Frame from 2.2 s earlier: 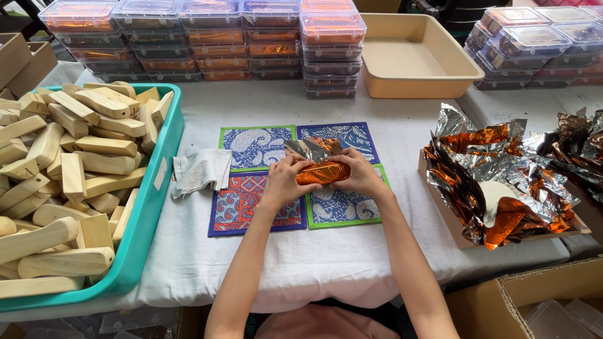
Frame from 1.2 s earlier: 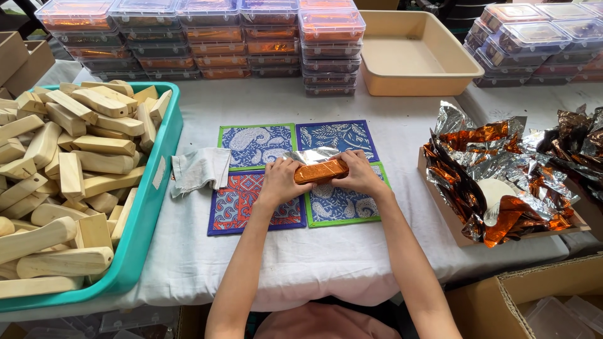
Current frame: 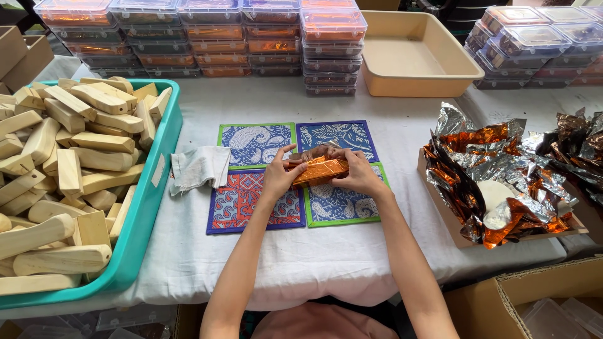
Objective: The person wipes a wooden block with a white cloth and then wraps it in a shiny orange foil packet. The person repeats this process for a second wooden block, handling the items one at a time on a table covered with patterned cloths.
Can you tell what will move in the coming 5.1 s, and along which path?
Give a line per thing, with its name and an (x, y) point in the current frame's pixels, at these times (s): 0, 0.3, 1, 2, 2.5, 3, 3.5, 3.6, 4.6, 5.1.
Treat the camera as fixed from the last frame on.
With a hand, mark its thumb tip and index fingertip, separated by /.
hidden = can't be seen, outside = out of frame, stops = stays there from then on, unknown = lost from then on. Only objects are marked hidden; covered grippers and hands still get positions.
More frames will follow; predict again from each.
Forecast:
orange foil-wrapped block: (318, 169) (319, 170) (319, 171) (322, 170) (322, 169) (320, 169) (318, 167) (317, 167) (307, 144) (322, 157)
left hand: (306, 166)/(294, 145) (306, 165)/(295, 145) (308, 166)/(307, 164) (313, 174)/(311, 162) (310, 169)/(308, 164) (311, 183)/(310, 163) (314, 180)/(304, 164) (313, 180)/(304, 165) (300, 161)/(291, 142) (311, 170)/(315, 154)
right hand: (334, 184)/(335, 157) (328, 170)/(341, 140) (335, 168)/(331, 162) (332, 182)/(332, 163) (330, 178)/(330, 161) (331, 178)/(331, 160) (341, 149)/(342, 136) (338, 155)/(341, 134) (341, 149)/(342, 139) (349, 143)/(346, 130)

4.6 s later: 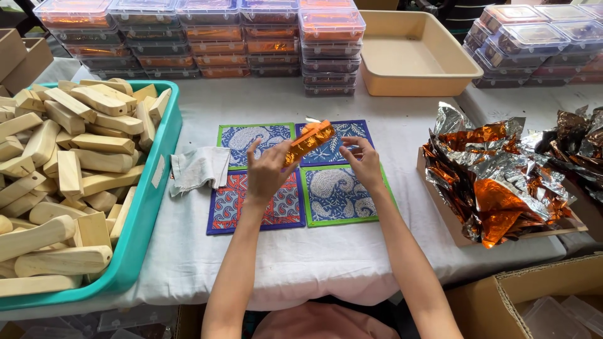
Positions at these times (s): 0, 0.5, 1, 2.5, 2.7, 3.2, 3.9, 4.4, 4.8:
orange foil-wrapped block: (307, 143) (322, 156) (323, 152) (287, 139) (285, 134) (266, 132) (255, 135) stops
left hand: (300, 160)/(291, 141) (311, 170)/(315, 154) (309, 169)/(310, 150) (286, 155)/(274, 138) (284, 149)/(270, 137) (263, 135)/(253, 134) (245, 135)/(239, 141) (238, 153)/(230, 135) (218, 158)/(207, 142)
right hand: (341, 148)/(342, 138) (349, 142)/(347, 130) (358, 147)/(352, 146) (354, 152)/(350, 136) (355, 150)/(350, 133) (354, 151)/(350, 133) (352, 151)/(349, 134) (351, 152)/(347, 135) (349, 153)/(344, 136)

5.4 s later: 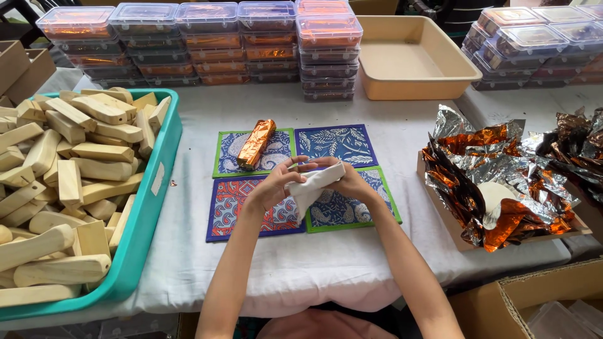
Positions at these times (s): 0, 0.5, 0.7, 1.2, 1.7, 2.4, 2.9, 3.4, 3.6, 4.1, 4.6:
white cloth: (314, 186) (326, 175) (325, 177) (323, 185) (322, 181) (327, 181) (331, 170) (324, 179) (322, 181) (325, 182) (326, 184)
left hand: (303, 179)/(305, 157) (316, 173)/(310, 154) (309, 166)/(302, 152) (318, 179)/(310, 168) (313, 176)/(311, 171) (322, 188)/(313, 167) (321, 175)/(302, 148) (303, 175)/(287, 154) (301, 170)/(288, 150) (293, 161)/(274, 141) (236, 113)/(221, 91)
right hand: (319, 187)/(313, 163) (336, 159)/(329, 149) (338, 158)/(329, 154) (322, 174)/(321, 174) (323, 176)/(319, 164) (329, 170)/(335, 167) (337, 153)/(332, 152) (333, 165)/(338, 154) (325, 162)/(338, 134) (301, 187)/(308, 162) (302, 189)/(307, 164)

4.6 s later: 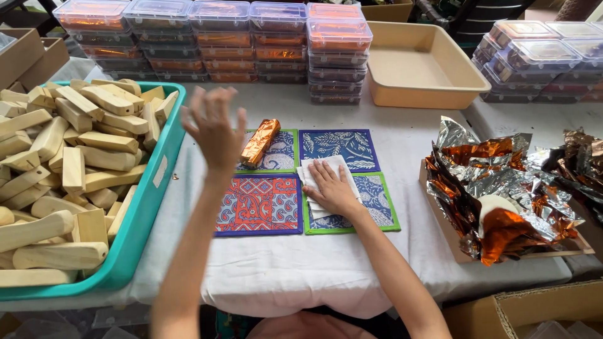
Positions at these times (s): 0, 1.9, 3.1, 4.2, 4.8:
white cloth: (328, 186) (329, 186) (326, 185) (375, 161) (374, 160)
pale wooden block: (49, 138) (49, 136) (267, 136) (308, 168) (308, 168)
left hand: (242, 112)/(229, 89) (86, 146)/(68, 144) (272, 149)/(271, 141) (123, 189)/(109, 166) (145, 108)/(132, 88)
right hand: (304, 190)/(311, 165) (304, 192)/(310, 166) (325, 167)/(327, 169) (404, 149)/(385, 139) (406, 149)/(383, 138)

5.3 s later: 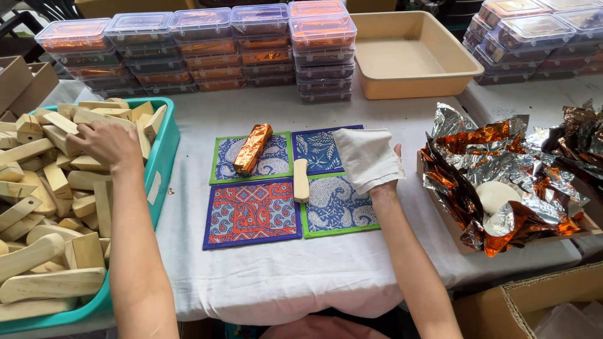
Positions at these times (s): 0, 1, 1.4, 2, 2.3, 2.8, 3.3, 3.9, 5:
white cloth: (368, 159) (364, 160) (344, 158) (326, 172) (331, 182) (360, 151) (327, 182) (347, 145) (357, 143)
pale wooden block: (102, 121) (211, 80) (349, 160) (330, 150) (310, 159) (353, 173) (306, 157) (346, 170) (350, 171)
left hand: (134, 127)/(108, 134) (219, 103)/(195, 80) (351, 187)/(348, 168) (328, 174)/(302, 140) (316, 161)/(298, 140) (346, 188)/(340, 165) (320, 167)/(292, 139) (344, 194)/(336, 162) (343, 195)/(338, 184)
right hand: (401, 144)/(376, 135) (388, 150)/(370, 139) (364, 145)/(351, 135) (334, 151)/(326, 146) (329, 154)/(323, 158) (379, 139)/(359, 143) (328, 153)/(322, 157) (367, 143)/(350, 144) (378, 137)/(353, 139)

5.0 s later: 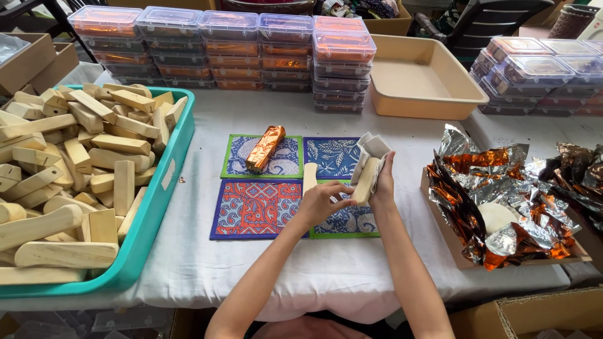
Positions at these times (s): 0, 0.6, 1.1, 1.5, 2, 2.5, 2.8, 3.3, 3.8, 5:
white cloth: (371, 156) (337, 190) (362, 179) (354, 161) (336, 190) (360, 162) (346, 164) (333, 191) (343, 173) (342, 179)
pale wooden block: (310, 178) (310, 178) (310, 178) (310, 178) (310, 178) (310, 178) (310, 178) (310, 178) (298, 171) (341, 158)
pale wooden block: (366, 181) (326, 158) (355, 176) (354, 174) (325, 161) (356, 184) (346, 183) (327, 156) (325, 168) hidden
left hand: (355, 204)/(351, 192) (337, 177)/(310, 144) (342, 183)/(346, 173) (353, 199)/(335, 158) (332, 175)/(312, 142) (361, 209)/(361, 190) (353, 206)/(344, 163) (326, 186)/(310, 151) (301, 180)/(293, 159) (346, 194)/(330, 152)
right hand: (392, 152)/(367, 151) (345, 160)/(336, 163) (380, 150)/(367, 156) (369, 154)/(352, 156) (343, 161)/(335, 162) (375, 155)/(362, 157) (360, 156)/(342, 158) (340, 164)/(333, 162) (348, 162)/(345, 161) (354, 157)/(344, 151)

